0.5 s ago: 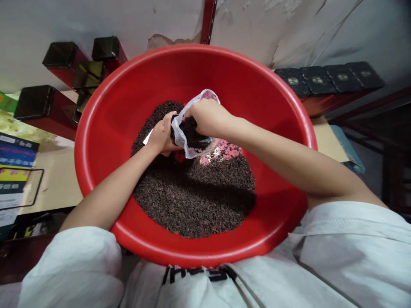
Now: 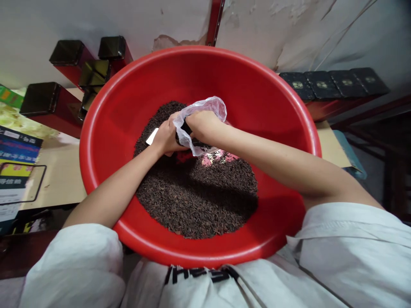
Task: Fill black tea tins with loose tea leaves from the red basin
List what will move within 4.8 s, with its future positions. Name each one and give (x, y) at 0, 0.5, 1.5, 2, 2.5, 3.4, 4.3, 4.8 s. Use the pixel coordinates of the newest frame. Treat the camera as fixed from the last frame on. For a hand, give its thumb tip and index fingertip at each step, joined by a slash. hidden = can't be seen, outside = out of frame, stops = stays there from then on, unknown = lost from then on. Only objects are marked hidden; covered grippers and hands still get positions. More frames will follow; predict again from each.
tea tin with clear plastic liner: hidden (195, 133) (196, 133) (198, 135) (199, 137) (177, 111) (197, 137) (193, 137)
right hand: (184, 132)/(184, 130) (184, 225)/(173, 187) (192, 219)/(188, 203) (202, 188)/(193, 173) unknown

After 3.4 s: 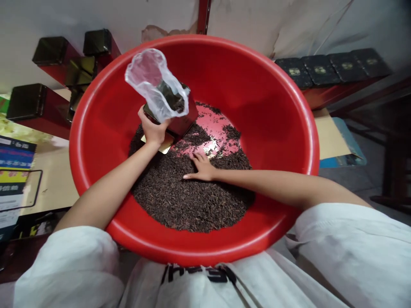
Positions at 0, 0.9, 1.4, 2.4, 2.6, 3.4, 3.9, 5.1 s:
tea tin with clear plastic liner: (169, 107) (192, 133) (187, 133) (188, 122) (186, 116) (187, 113) (189, 117) hidden
left hand: (171, 116)/(146, 103) (182, 150)/(175, 114) (183, 149)/(176, 114) (182, 139)/(167, 107) (182, 141)/(170, 112) (184, 137)/(171, 109) (185, 140)/(175, 114) unknown
right hand: (183, 179)/(191, 155) (174, 217)/(175, 204) (200, 116)/(192, 125) (195, 118)/(206, 128) (212, 94)/(214, 114) unknown

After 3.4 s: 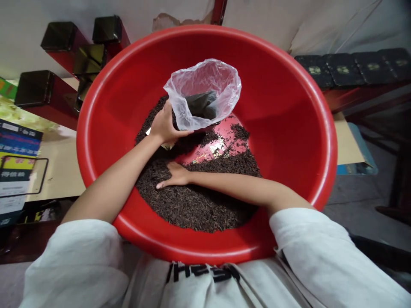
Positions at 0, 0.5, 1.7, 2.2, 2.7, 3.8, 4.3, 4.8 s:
tea tin with clear plastic liner: (196, 109) (199, 113) hidden (202, 124) (201, 122) (200, 122) (199, 119) (198, 117)

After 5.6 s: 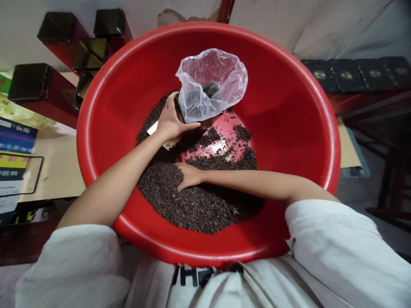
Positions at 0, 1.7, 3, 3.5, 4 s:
tea tin with clear plastic liner: (200, 103) (203, 125) (205, 119) hidden hidden
left hand: (198, 128)/(181, 91) (191, 141)/(189, 112) (197, 138)/(188, 112) unknown
right hand: (177, 194)/(169, 173) (209, 205)/(193, 191) (194, 193)/(187, 186) (228, 145)/(220, 148) (209, 97)/(217, 76)

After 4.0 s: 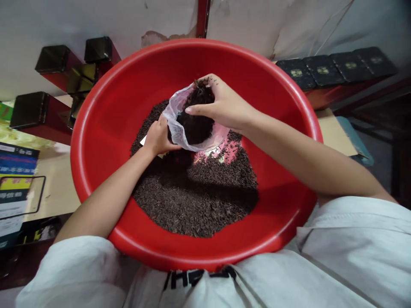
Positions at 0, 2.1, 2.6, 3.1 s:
right hand: (186, 109)/(191, 90) (201, 206)/(190, 184) (187, 120)/(189, 113) (190, 173)/(186, 174)

